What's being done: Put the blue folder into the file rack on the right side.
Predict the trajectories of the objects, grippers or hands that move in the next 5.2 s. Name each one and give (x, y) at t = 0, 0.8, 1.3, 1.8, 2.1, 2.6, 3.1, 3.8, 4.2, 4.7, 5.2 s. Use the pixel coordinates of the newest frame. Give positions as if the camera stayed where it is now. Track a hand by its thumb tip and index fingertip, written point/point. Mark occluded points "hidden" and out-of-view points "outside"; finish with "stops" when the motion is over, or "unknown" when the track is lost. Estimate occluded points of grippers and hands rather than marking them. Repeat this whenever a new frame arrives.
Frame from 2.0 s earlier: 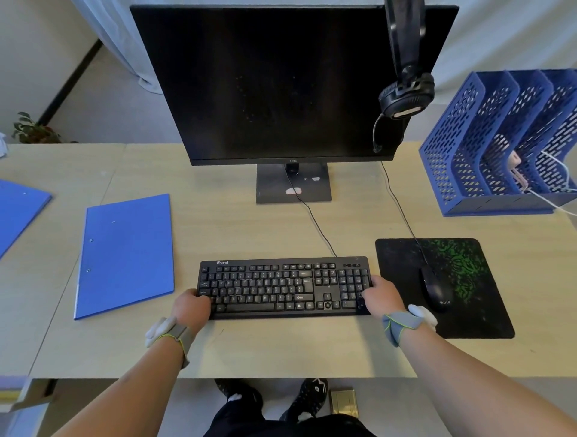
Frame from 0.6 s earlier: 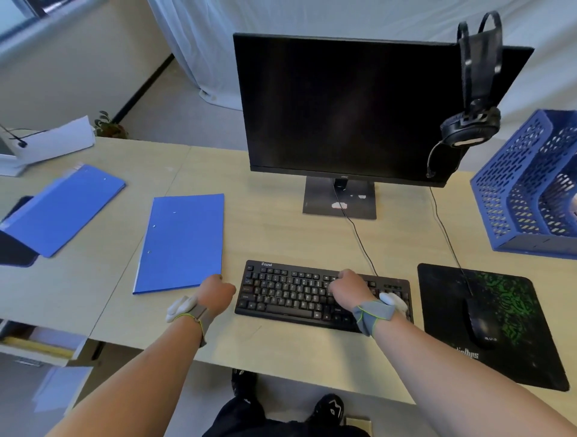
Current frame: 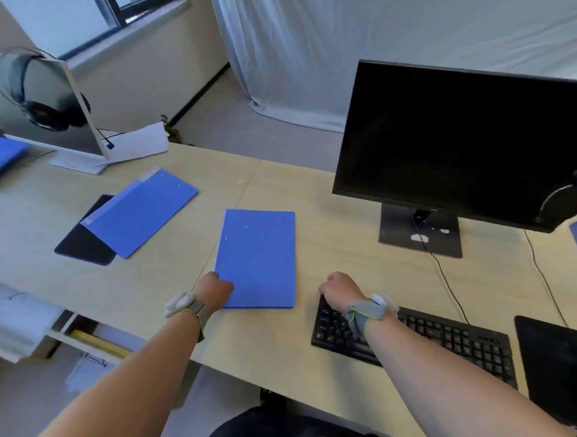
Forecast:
blue folder: (258, 257) (254, 258) (260, 259) (286, 261) (319, 296) (375, 380) outside outside outside outside outside
left hand: (226, 291)/(221, 289) (212, 289)/(208, 292) (222, 284)/(215, 288) (238, 291)/(242, 295) (265, 341)/(267, 350) (310, 405)/(311, 420) outside outside outside outside outside
right hand: (327, 287)/(327, 287) (288, 290)/(288, 288) (303, 294)/(304, 290) (363, 303)/(364, 273) (387, 334)/(403, 281) (471, 418)/(454, 397) outside outside outside outside outside

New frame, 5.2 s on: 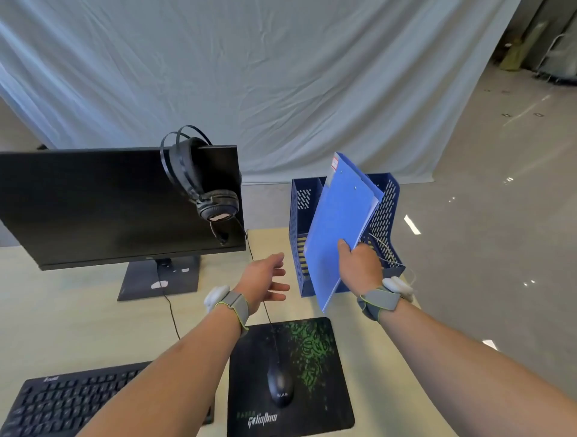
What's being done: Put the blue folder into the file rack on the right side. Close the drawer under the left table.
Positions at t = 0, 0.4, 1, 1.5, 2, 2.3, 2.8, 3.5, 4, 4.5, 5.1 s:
blue folder: (340, 225) (336, 208) (325, 206) (317, 220) (317, 223) (317, 224) (317, 224) (317, 224) hidden hidden hidden
left hand: (283, 254)/(285, 266) (291, 247)/(291, 257) (301, 262)/(299, 268) (294, 267)/(294, 272) (301, 272)/(299, 278) (295, 290)/(292, 296) (237, 329)/(235, 335) outside outside outside outside
right hand: (345, 239)/(347, 262) (339, 220)/(339, 237) (328, 226)/(328, 242) (315, 243)/(319, 262) (320, 266)/(330, 273) (325, 292)/(328, 298) (288, 314)/(289, 317) outside outside outside outside

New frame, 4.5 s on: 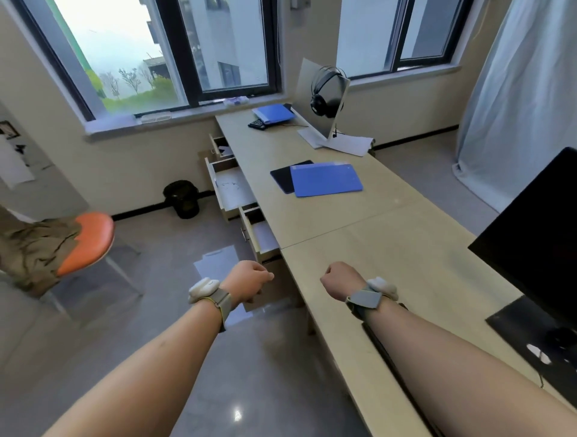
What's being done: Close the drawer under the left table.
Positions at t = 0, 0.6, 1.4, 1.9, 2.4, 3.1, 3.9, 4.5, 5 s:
small wooden drawer: (259, 232) (259, 232) (259, 232) (259, 230) (268, 234) (276, 244) hidden hidden hidden
wooden cabinet door: (275, 290) (275, 290) (275, 290) (275, 290) (275, 290) (275, 290) (275, 290) (265, 270) (263, 256)
left hand: (270, 274)/(268, 278) (209, 225)/(210, 229) (234, 223)/(234, 223) (248, 232)/(248, 235) (259, 234)/(269, 230) (268, 237)/(272, 238) (268, 235)/(269, 237) (236, 258)/(243, 258) (228, 257)/(236, 250)
right hand: (330, 281)/(331, 288) (247, 231)/(249, 236) (248, 239)/(248, 242) (249, 245)/(250, 248) (262, 250)/(271, 243) (267, 260)/(278, 252) (266, 264)/(278, 254) (254, 261)/(268, 253) (254, 253)/(268, 243)

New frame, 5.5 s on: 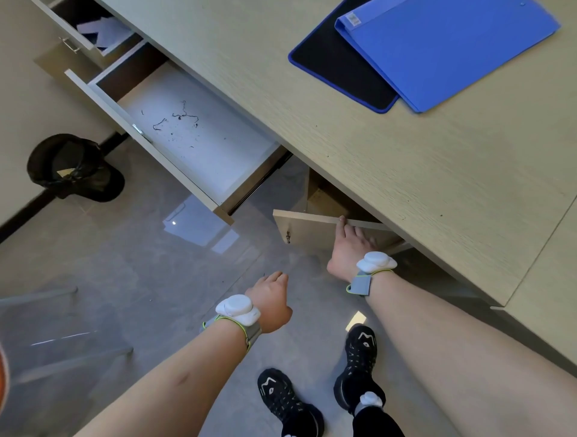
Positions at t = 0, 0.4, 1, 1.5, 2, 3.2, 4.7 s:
wooden cabinet door: (329, 232) (330, 222) (344, 215) hidden hidden hidden hidden
wide drawer with white bottom: (182, 129) (182, 129) (182, 129) (182, 129) (182, 129) (167, 112) hidden
left hand: (285, 304)/(282, 282) (276, 302)/(274, 280) (241, 282)/(242, 256) (95, 276)/(107, 241) (84, 176)/(83, 160) (140, 150)/(151, 148) (180, 117)/(190, 112)
right hand: (334, 260)/(344, 217) (341, 256)/(346, 219) (312, 256)/(313, 243) (177, 217)/(182, 209) (158, 172)/(157, 170) (176, 170)/(176, 172) (211, 125)/(220, 123)

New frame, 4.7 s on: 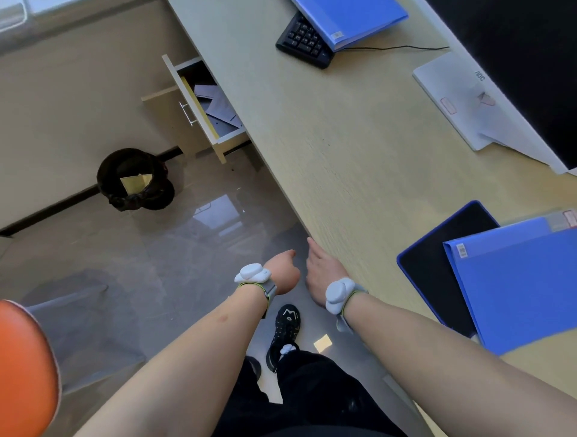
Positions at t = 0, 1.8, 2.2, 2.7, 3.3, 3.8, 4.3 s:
small wooden drawer with papers: (207, 106) (207, 106) (207, 106) (207, 106) (207, 106) (207, 106) (200, 90)
left hand: (288, 267)/(291, 248) (295, 237)/(291, 211) (272, 247)/(273, 224) (194, 221)/(198, 209) (116, 163)/(120, 144) (132, 120)/(136, 108) (162, 110)/(167, 101)
right hand: (311, 281)/(315, 268) (319, 252)/(312, 214) (315, 256)/(310, 215) (266, 212)/(270, 196) (163, 158)/(173, 149) (180, 133)/(183, 130) (196, 124)/(196, 121)

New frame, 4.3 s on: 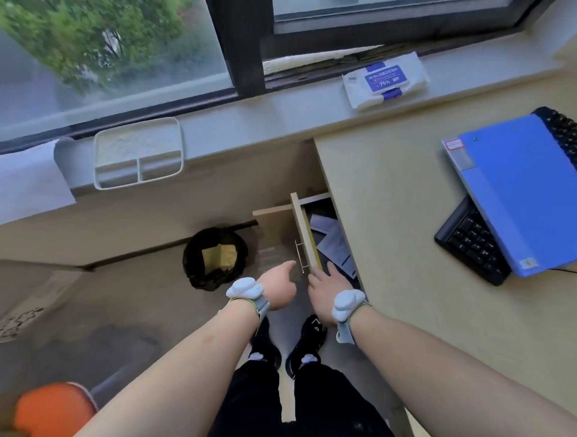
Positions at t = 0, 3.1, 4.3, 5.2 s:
wooden cabinet door: (275, 222) (275, 222) (307, 213) (332, 250)
left hand: (288, 282)/(291, 258) (338, 263)/(348, 241) (256, 223)/(262, 217) (322, 288)/(319, 290)
right hand: (318, 299)/(315, 283) (353, 285)/(353, 239) (265, 239)/(268, 212) (314, 309)/(336, 283)

